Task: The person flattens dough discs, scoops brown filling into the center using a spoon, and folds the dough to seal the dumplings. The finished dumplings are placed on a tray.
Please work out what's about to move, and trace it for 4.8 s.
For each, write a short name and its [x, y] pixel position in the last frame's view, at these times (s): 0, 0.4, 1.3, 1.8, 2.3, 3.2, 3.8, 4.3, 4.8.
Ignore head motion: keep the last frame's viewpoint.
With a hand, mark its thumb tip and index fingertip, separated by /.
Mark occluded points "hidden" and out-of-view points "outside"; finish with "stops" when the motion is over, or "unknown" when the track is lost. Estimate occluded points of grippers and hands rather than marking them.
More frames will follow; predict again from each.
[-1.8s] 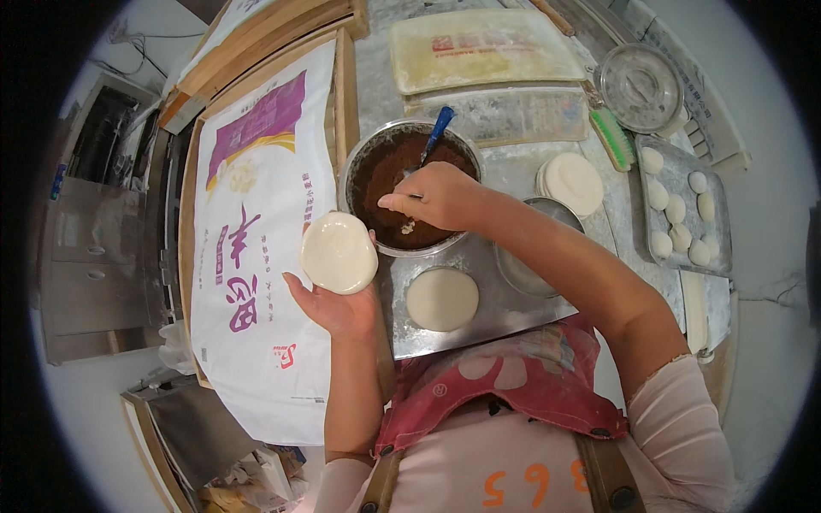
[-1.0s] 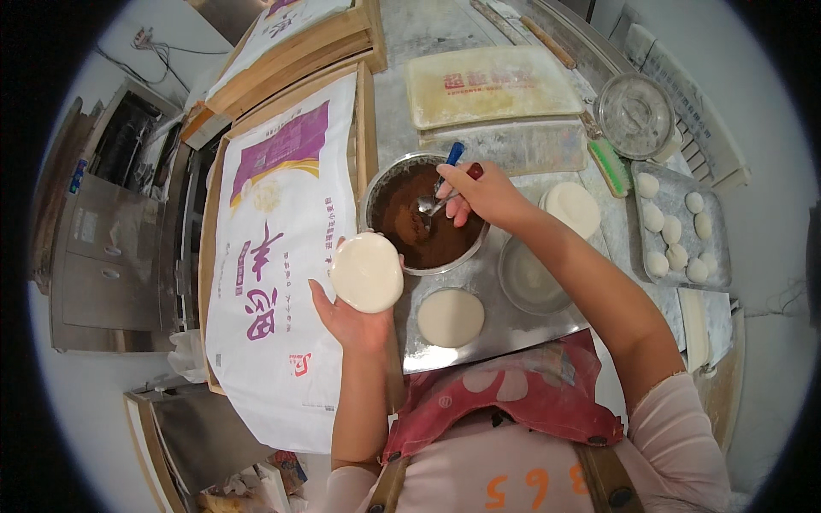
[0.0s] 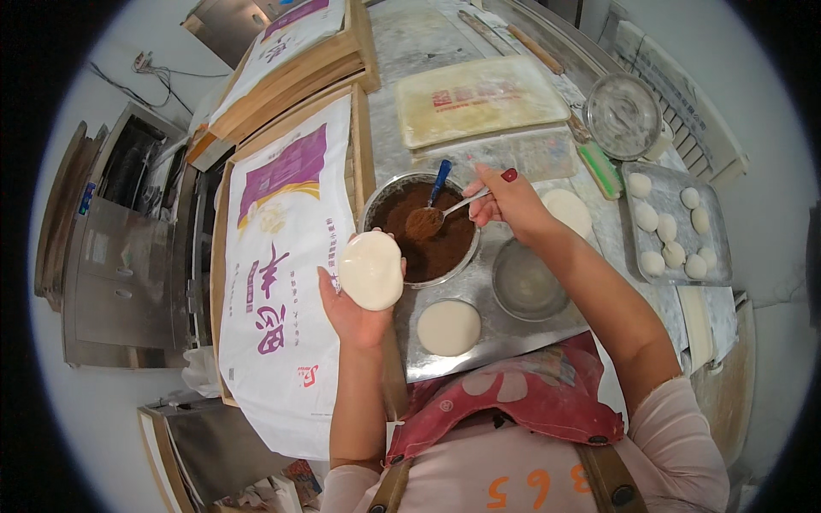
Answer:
white dough wrapper: [371, 271] [404, 249] [409, 241] [408, 243] [405, 247] [338, 280] [357, 278] [377, 268] [391, 263]
red-handled metal spoon: [459, 205] [445, 193] [431, 230] [431, 235] [429, 236] [414, 240] [424, 261] [438, 207] [411, 271]
left hand: [318, 267]/[358, 233] [357, 243]/[394, 216] [366, 237]/[396, 209] [364, 240]/[393, 211] [361, 244]/[389, 214] [301, 284]/[322, 254] [315, 281]/[339, 253] [331, 266]/[365, 237] [344, 260]/[378, 230]
right hand: [479, 164]/[469, 193] [464, 162]/[457, 187] [455, 256]/[440, 244] [455, 259]/[446, 248] [453, 259]/[441, 250] [431, 252]/[426, 246] [425, 237]/[435, 253] [466, 193]/[455, 210] [431, 308]/[428, 291]

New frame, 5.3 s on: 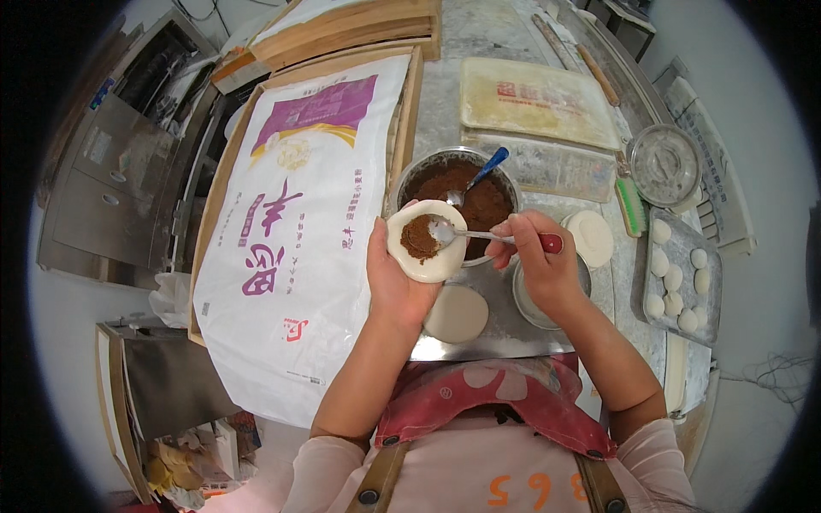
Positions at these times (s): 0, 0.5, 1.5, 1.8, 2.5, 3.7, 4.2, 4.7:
white dough wrapper: [426, 241] [417, 241] [355, 248] [356, 249] [396, 248] [391, 257] [444, 288] [434, 273]
red-handled metal spoon: [480, 235] [469, 238] [448, 233] [471, 204] [421, 249] [459, 236] [471, 238] [471, 238]
left hand: [379, 222]/[417, 200] [368, 224]/[404, 202] [310, 245]/[339, 217] [310, 244]/[345, 218] [349, 235]/[385, 212] [342, 244]/[376, 220] [387, 258]/[430, 235] [376, 249]/[423, 229]
right hand: [514, 219]/[495, 237] [509, 229]/[489, 238] [458, 222]/[453, 230] [498, 187]/[482, 198] [450, 286]/[437, 268] [479, 256]/[471, 249] [468, 317]/[475, 237] [496, 331]/[502, 271]

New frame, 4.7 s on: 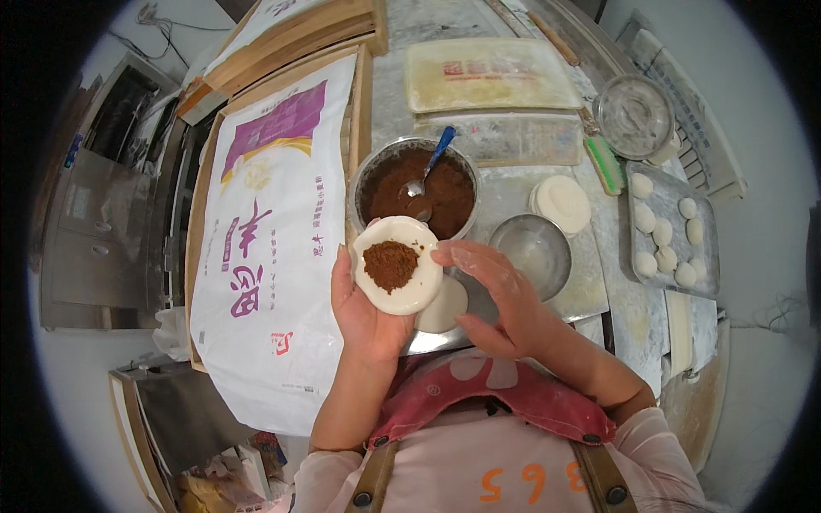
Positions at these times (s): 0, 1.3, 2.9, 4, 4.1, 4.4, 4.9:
white dough wrapper: [396, 265] [370, 270] [431, 296] [429, 309] stops
left hand: [335, 251]/[378, 224] [320, 263]/[349, 234] [368, 290]/[425, 239] [414, 309]/[435, 257] [417, 313]/[439, 263] [414, 315]/[444, 264] [423, 313]/[445, 269]
right hand: [464, 316]/[453, 254] [445, 330]/[425, 312] [455, 299]/[443, 263] [444, 321]/[430, 277] [442, 327]/[425, 284] [441, 333]/[429, 290] [438, 328]/[430, 308]

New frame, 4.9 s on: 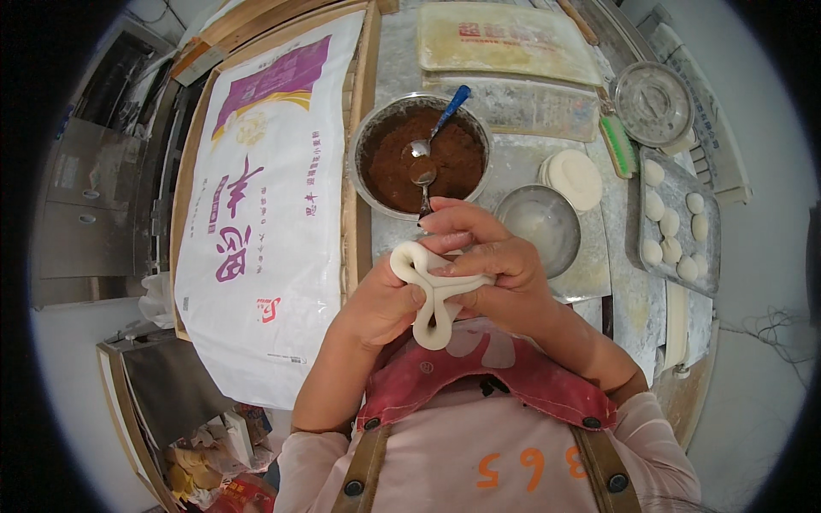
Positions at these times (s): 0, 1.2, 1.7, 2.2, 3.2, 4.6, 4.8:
white dough wrapper: [432, 286] [441, 322] [424, 281] [427, 283] [419, 293] [437, 297] [434, 296]
left hand: [428, 283]/[451, 236] [424, 303]/[471, 274] [387, 267]/[457, 254] [403, 280]/[450, 262] [347, 280]/[440, 260] [428, 289]/[456, 252] [422, 291]/[455, 247]
right hand: [443, 301]/[437, 278] [461, 280]/[426, 253] [468, 277]/[470, 263] [451, 292]/[445, 265] [457, 280]/[455, 254] [442, 307]/[437, 287] [437, 306]/[429, 283]

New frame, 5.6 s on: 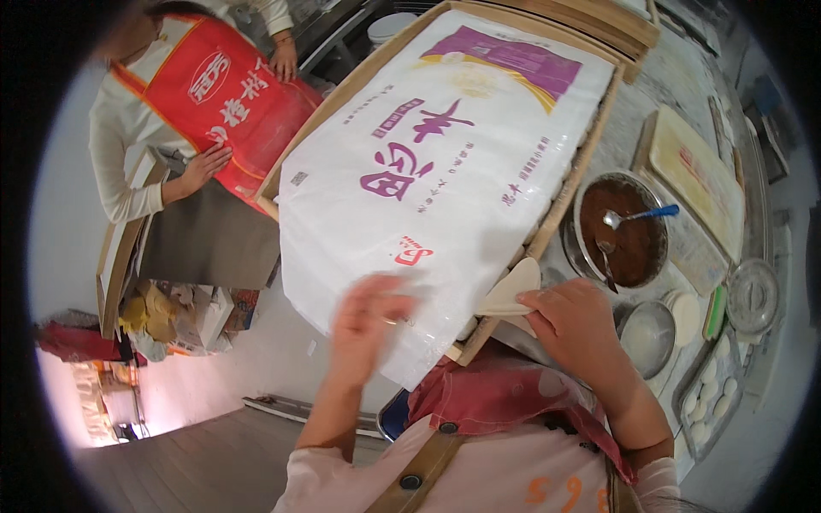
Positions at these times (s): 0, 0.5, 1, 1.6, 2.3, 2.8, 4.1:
white dough wrapper: [512, 294] [500, 359] hidden hidden hidden hidden hidden
white and purple flour sack: [436, 173] [429, 185] [468, 139] [458, 173] [443, 154] stops
white dough wrapper: hidden hidden [551, 313] [551, 313] [551, 313] [569, 308] [608, 346]
left hand: [385, 315]/[376, 274] [284, 215]/[294, 201] [259, 112]/[277, 93] [261, 167]/[268, 141] [356, 402]/[376, 396] [482, 373]/[502, 343] [558, 285]/[602, 311]
right hand: [532, 314]/[526, 300] [526, 356]/[514, 345] [427, 209]/[422, 199] [442, 229]/[438, 217] [556, 319]/[568, 295] [560, 334]/[564, 325] [600, 400]/[614, 338]

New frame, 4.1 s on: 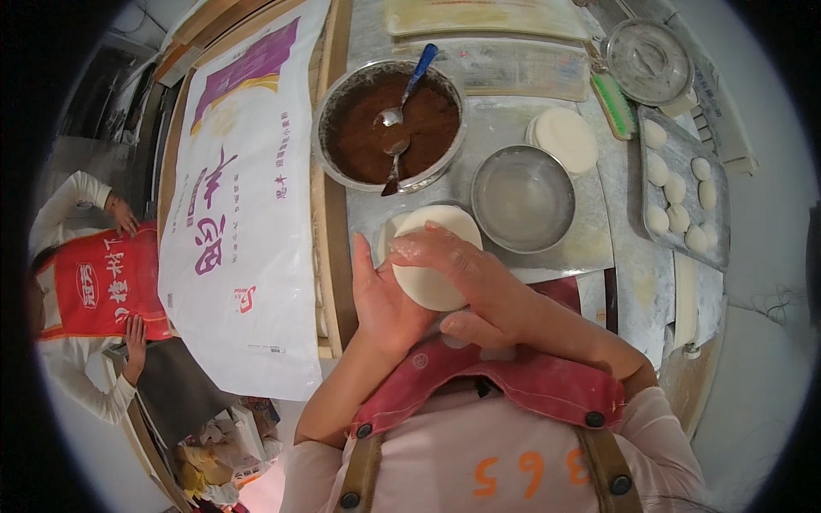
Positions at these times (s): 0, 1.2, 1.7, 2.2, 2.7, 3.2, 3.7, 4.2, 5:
red-handled metal spoon: [395, 164] [395, 164] [395, 164] [395, 164] [395, 164] [395, 164] [395, 164] [395, 164] [386, 141]
white dough wrapper: [436, 256] [440, 259] [413, 254] [402, 250] [390, 239] [364, 239] [367, 233] [367, 247] [311, 220]
left hand: [353, 237]/[426, 221] [344, 235]/[436, 212] [319, 245]/[408, 208] [306, 243]/[391, 198] [297, 241]/[373, 198] [267, 246]/[339, 190] [273, 252]/[347, 200] [271, 256]/[339, 196] [248, 233]/[292, 184]
right hand: [439, 330]/[407, 253] [437, 363]/[405, 266] [482, 270]/[497, 190] [509, 273]/[504, 201] [467, 341]/[436, 267] [431, 340]/[408, 256] [381, 380]/[336, 323] [425, 298]/[391, 225] [389, 140]/[394, 137]

